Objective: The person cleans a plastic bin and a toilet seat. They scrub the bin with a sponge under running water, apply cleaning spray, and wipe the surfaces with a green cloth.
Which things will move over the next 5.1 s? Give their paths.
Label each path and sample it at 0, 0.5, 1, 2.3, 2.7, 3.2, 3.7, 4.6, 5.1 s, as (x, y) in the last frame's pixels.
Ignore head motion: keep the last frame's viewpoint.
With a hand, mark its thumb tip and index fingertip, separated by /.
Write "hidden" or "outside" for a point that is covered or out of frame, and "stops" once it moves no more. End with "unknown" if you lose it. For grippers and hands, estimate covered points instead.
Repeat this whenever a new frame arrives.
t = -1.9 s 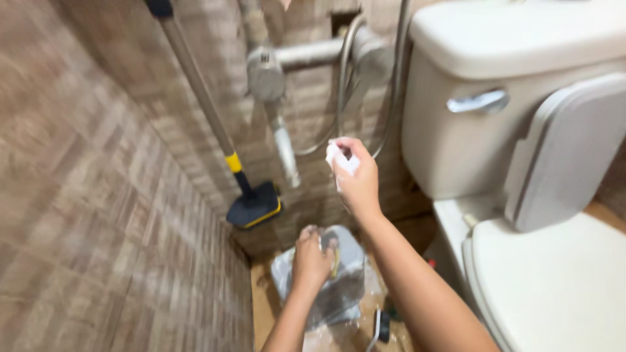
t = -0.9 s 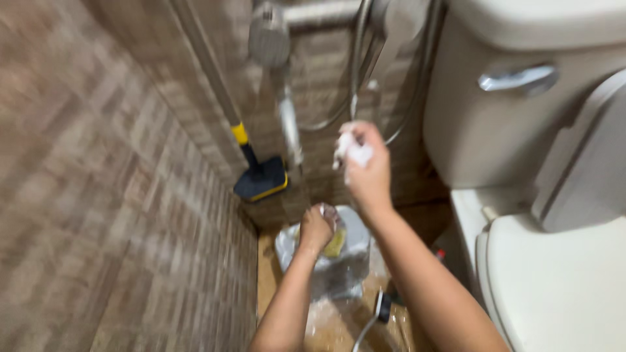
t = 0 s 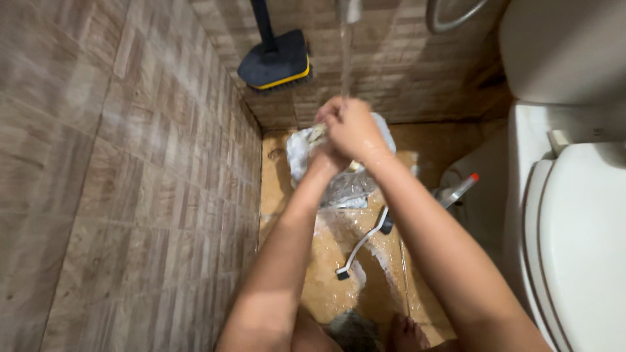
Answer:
yellow and green sponge: (320, 137) (329, 138) (342, 140) (347, 146) hidden hidden hidden (349, 201) (312, 175)
small white double-ended brush: (364, 242) (364, 242) (364, 242) (364, 242) (364, 242) (364, 242) (364, 242) (364, 242) (350, 239)
left hand: (350, 148)/(345, 135) (341, 135)/(333, 129) (349, 149)/(345, 133) (357, 147)/(359, 128) (334, 138)/(339, 135) (339, 130)/(335, 133) (333, 132)/(330, 137) (327, 224)/(316, 227) (332, 256)/(333, 254)
right hand: (327, 111)/(325, 118) (324, 151)/(330, 127) (336, 171)/(333, 141) (325, 164)/(325, 152) (315, 165)/(318, 160) (308, 162)/(312, 155) (312, 160)/(316, 155) (352, 212)/(354, 198) (306, 187)/(298, 163)

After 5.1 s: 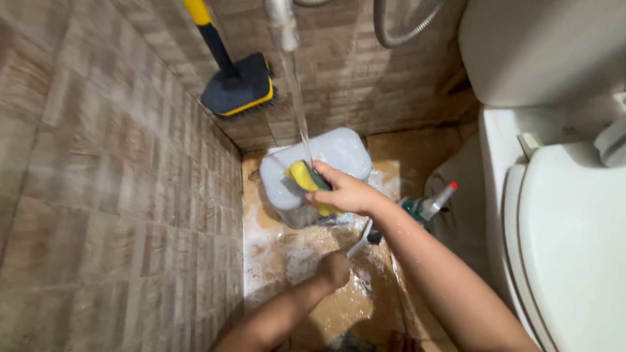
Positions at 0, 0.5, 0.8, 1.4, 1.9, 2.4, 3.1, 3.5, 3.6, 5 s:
gray plastic bin: (315, 176) (315, 176) (315, 176) (315, 176) (315, 176) (315, 176) (315, 176) (315, 176) (315, 176) (305, 167)
yellow and green sponge: (313, 186) (327, 144) (330, 136) (337, 146) (342, 153) (365, 179) (523, 191) (561, 222) (616, 235) hidden
small white double-ended brush: (359, 244) (372, 220) (361, 216) (341, 203) (305, 148) (416, 228) (563, 211) (600, 245) (486, 142) (486, 142)
left hand: (345, 264)/(346, 262) (337, 187)/(340, 178) (334, 153)/(332, 147) (332, 152)/(327, 136) (274, 103)/(257, 95) (353, 153)/(333, 141) (420, 161)/(411, 162) (457, 200)/(418, 181) (459, 195)/(425, 174) (309, 180)/(291, 154)
right hand: (309, 197)/(299, 175) (312, 167)/(325, 125) (323, 144)/(323, 117) (335, 126)/(345, 123) (332, 178)/(335, 134) (365, 201)/(352, 162) (513, 212)/(529, 184) (503, 228)/(529, 196) (498, 225)/(518, 196) (306, 168)/(304, 140)

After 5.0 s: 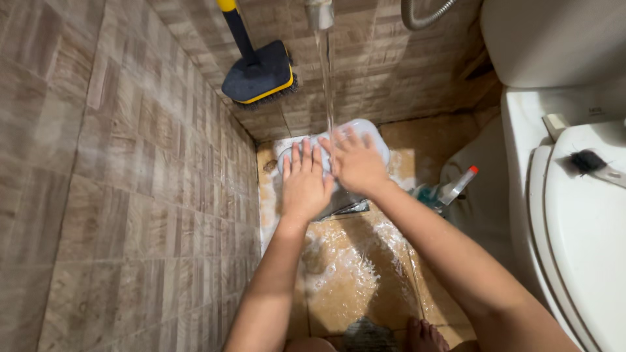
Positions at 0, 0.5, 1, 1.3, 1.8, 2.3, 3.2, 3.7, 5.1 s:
gray plastic bin: (333, 166) (307, 181) (309, 181) (317, 167) (332, 162) (323, 164) (345, 200) (350, 206) (375, 157)
left hand: (333, 177)/(315, 148) (341, 181)/(321, 122) (310, 162)/(269, 133) (331, 187)/(293, 125) (317, 191)/(284, 139) (313, 159)/(292, 137) (311, 157)/(308, 142) (320, 167)/(282, 167) (339, 168)/(328, 149)
right hand: (330, 163)/(329, 133) (338, 146)/(339, 136) (300, 155)/(289, 139) (321, 142)/(314, 129) (303, 156)/(299, 130) (319, 146)/(312, 129) (320, 157)/(318, 159) (378, 170)/(392, 176) (444, 140)/(428, 144)

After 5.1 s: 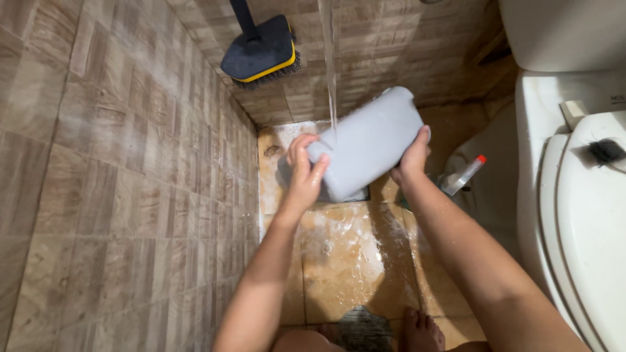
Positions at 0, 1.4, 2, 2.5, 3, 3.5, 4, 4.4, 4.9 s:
gray plastic bin: (362, 145) (348, 170) (340, 153) (338, 139) (324, 144) (336, 126) (353, 148) (377, 165) (353, 146)
left hand: (326, 156)/(315, 137) (312, 172)/(300, 173) (292, 162)/(288, 150) (303, 155)/(305, 137) (267, 134)/(261, 125) (292, 134)/(294, 96) (320, 149)/(335, 104) (355, 162)/(379, 124) (344, 136)/(359, 110)
right hand: (429, 129)/(413, 133) (364, 138)/(375, 127) (311, 155)/(311, 160) (357, 190)/(341, 172) (325, 172)/(321, 170) (312, 179)/(310, 170) (355, 161)/(354, 154) (340, 189)/(336, 182) (314, 158)/(308, 150)

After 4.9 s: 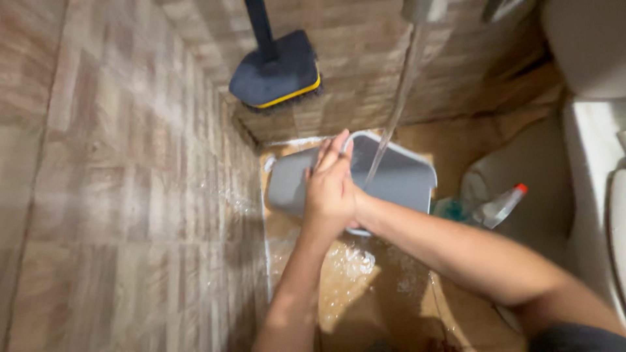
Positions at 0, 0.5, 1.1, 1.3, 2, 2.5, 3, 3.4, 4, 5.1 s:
gray plastic bin: (352, 183) (360, 198) (328, 176) (329, 168) (339, 193) (342, 203) (342, 193) (336, 187) (355, 198) (324, 218)
left hand: (342, 175)/(353, 147) (347, 191)/(366, 156) (328, 147)/(324, 123) (310, 136)/(308, 115) (334, 185)/(325, 167) (335, 189)/(344, 179) (333, 185)/(341, 181) (316, 169)/(321, 158) (327, 198)/(333, 187) (337, 200)/(337, 193)
right hand: (311, 193)/(303, 184) (329, 188)/(351, 156) (343, 113)/(329, 121) (316, 150)/(291, 159) (339, 140)/(325, 150) (313, 176)/(311, 181) (291, 202)/(288, 204) (307, 239)/(306, 235) (303, 206)/(306, 193) (326, 247)/(328, 246)

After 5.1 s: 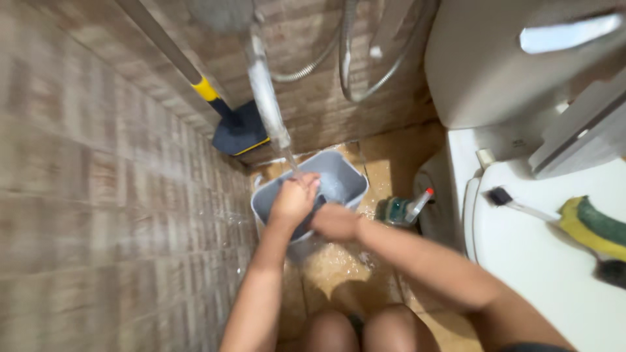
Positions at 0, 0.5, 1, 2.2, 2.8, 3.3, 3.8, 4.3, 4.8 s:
gray plastic bin: (311, 198) (321, 200) (317, 220) (303, 280) (316, 313) (318, 323) (319, 315) (325, 317) (327, 339)
metal faucet lever: (389, 24) (389, 24) (389, 24) (389, 24) (389, 24) (357, 181) (353, 180) (360, 168) (360, 168)
left hand: (319, 180)/(319, 175) (308, 234)/(295, 229) (325, 203)/(316, 212) (323, 312)/(309, 316) (401, 286)/(389, 274) (369, 306)/(351, 299) (354, 342)/(335, 346) (365, 334)/(343, 332) (370, 279)/(353, 257)
right hand: (317, 226)/(319, 225) (321, 228)/(319, 226) (341, 184)/(349, 171) (344, 219)/(340, 218) (333, 222)/(324, 217) (336, 198)/(332, 192) (340, 191)/(335, 187) (336, 245)/(335, 237) (339, 258)/(333, 253)

